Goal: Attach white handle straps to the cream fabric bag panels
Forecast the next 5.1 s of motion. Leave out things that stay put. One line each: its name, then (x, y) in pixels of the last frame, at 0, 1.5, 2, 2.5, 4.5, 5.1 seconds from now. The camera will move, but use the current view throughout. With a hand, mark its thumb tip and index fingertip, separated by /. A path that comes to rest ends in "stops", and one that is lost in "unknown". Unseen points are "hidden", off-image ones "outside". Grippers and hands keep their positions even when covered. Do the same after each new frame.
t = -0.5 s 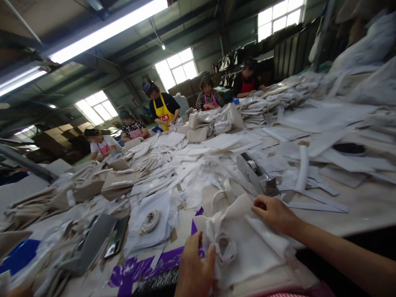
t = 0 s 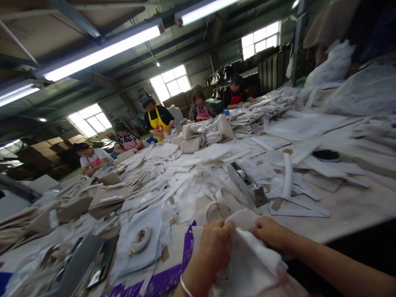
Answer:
cream fabric bag: (244, 260) (234, 235) (229, 229) (230, 239) (230, 262) (230, 262)
white handle strap: (220, 202) (212, 189) (212, 188) (210, 170) (231, 164) (203, 188)
left hand: (230, 236)/(235, 229) (217, 188)/(216, 194) (219, 194)/(207, 183) (220, 195)/(205, 181) (210, 194)/(207, 190) (220, 204)/(223, 204)
right hand: (250, 229)/(256, 238) (256, 217)/(256, 220) (220, 191)/(221, 186) (222, 183)/(221, 181) (243, 187)/(232, 169) (213, 192)/(207, 180)

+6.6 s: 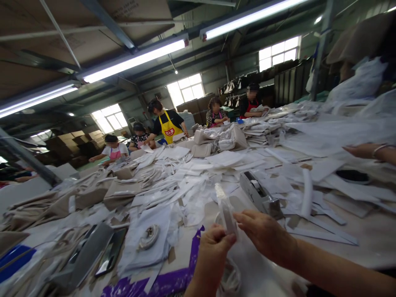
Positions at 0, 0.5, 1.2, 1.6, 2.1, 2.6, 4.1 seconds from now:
white handle strap: (225, 210) (224, 215) (226, 215) (224, 216) (227, 214) (223, 216) (232, 228)
left hand: (236, 236)/(235, 245) (238, 244)/(242, 253) (243, 248)/(242, 256) (240, 249)/(241, 254) (242, 245)/(246, 255) (236, 239)/(238, 248) (245, 250)/(245, 253)
right hand: (241, 228)/(234, 228) (231, 237)/(238, 246) (237, 247)/(242, 256) (233, 249)/(238, 257) (239, 244)/(243, 255) (237, 248)/(242, 260) (237, 245)/(242, 251)

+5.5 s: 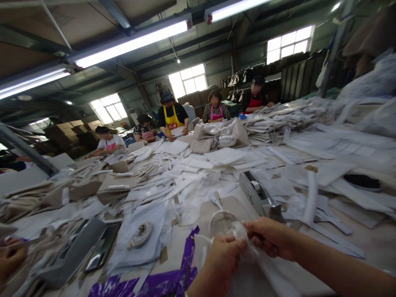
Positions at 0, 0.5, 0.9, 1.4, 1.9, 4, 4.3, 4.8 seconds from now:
cream fabric bag: (246, 268) (246, 268) (246, 268) (246, 268) (234, 269) (206, 255) (203, 274) (203, 274)
white handle strap: (240, 233) (240, 234) (239, 236) (240, 240) (247, 240) (232, 244) (232, 252) (235, 255)
left hand: (247, 236)/(247, 250) (252, 248)/(250, 254) unknown
right hand: (241, 223)/(250, 239) (237, 232)/(249, 238) (238, 242)/(244, 250) (276, 256)/(272, 254) unknown

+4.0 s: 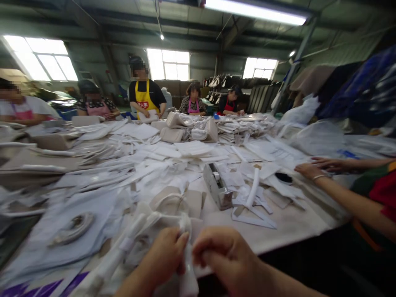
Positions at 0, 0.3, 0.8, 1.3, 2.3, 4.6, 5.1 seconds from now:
cream fabric bag: (155, 243) (150, 264) (155, 264) (146, 271) (151, 266) hidden hidden
white handle strap: (185, 229) (184, 237) (186, 239) (182, 246) (184, 245) hidden hidden
small wrapping sheet with brown tape: hidden hidden hidden hidden (213, 220) (239, 213) (234, 214)
left hand: (190, 235)/(186, 255) (190, 235)/(187, 257) (191, 241)/(189, 262) (188, 263)/(193, 281) (193, 264)/(195, 266) unknown
right hand: (206, 247)/(196, 245) (195, 256)/(198, 272) (194, 263)/(191, 268) (190, 257)/(188, 257) (195, 255)/(194, 261) (244, 224)/(246, 232) (240, 213)/(238, 216)

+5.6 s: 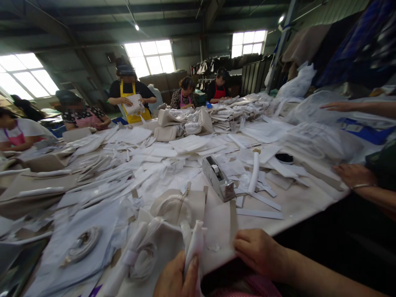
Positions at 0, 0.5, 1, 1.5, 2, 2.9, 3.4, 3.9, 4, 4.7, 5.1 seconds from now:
cream fabric bag: (162, 247) (159, 258) (166, 269) (155, 271) (141, 284) (143, 282) (146, 281) (144, 283) (142, 285) (142, 290) (144, 288)
white handle strap: (187, 236) (187, 239) (189, 250) (187, 249) (180, 254) (184, 256) (185, 256) (183, 262) (181, 269) (179, 278) (181, 283)
small wrapping sheet with brown tape: (228, 223) (227, 235) (208, 250) (201, 255) (167, 269) (182, 279) (206, 273) (191, 282) (187, 282) hidden hidden
left hand: (195, 255)/(196, 270) (195, 259)/(198, 271) (197, 258)/(200, 266) (196, 263)/(200, 269) unknown
right hand: (240, 249)/(239, 254) (235, 226)/(233, 230) (221, 251)/(222, 256) (197, 260)/(193, 266) (185, 285)/(182, 280) (185, 270)/(180, 271) (207, 289)/(201, 274) (194, 278)/(195, 292) (188, 275)/(190, 289) (171, 285)/(182, 291) (174, 278)/(175, 291)

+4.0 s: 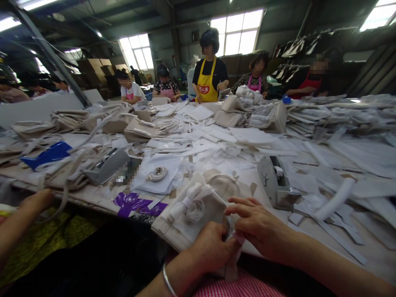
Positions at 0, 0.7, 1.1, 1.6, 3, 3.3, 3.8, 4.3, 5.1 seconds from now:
cream fabric bag: (199, 216) (198, 219) (199, 219) (198, 218) (198, 218) (198, 217) (198, 217) (199, 216) (206, 208)
white handle strap: (231, 226) (230, 231) (230, 234) (232, 237) (232, 235) (231, 234) (231, 232) (234, 232) (240, 225)
left hand: (241, 239)/(233, 254) (238, 236)/(233, 253) (238, 238)/(231, 252) (238, 241)/(231, 251) (239, 240)/(233, 249) (240, 239)/(234, 251) (240, 239)/(236, 251) (239, 243)/(235, 252) (240, 235)/(233, 245)
right hand: (240, 233)/(239, 243) (226, 229)/(232, 239) (228, 227)/(229, 235) (229, 228)/(225, 229) (229, 232)/(234, 234) (236, 232)/(234, 236) (232, 237)/(237, 242) (245, 243)/(232, 232) (311, 180)/(304, 183)

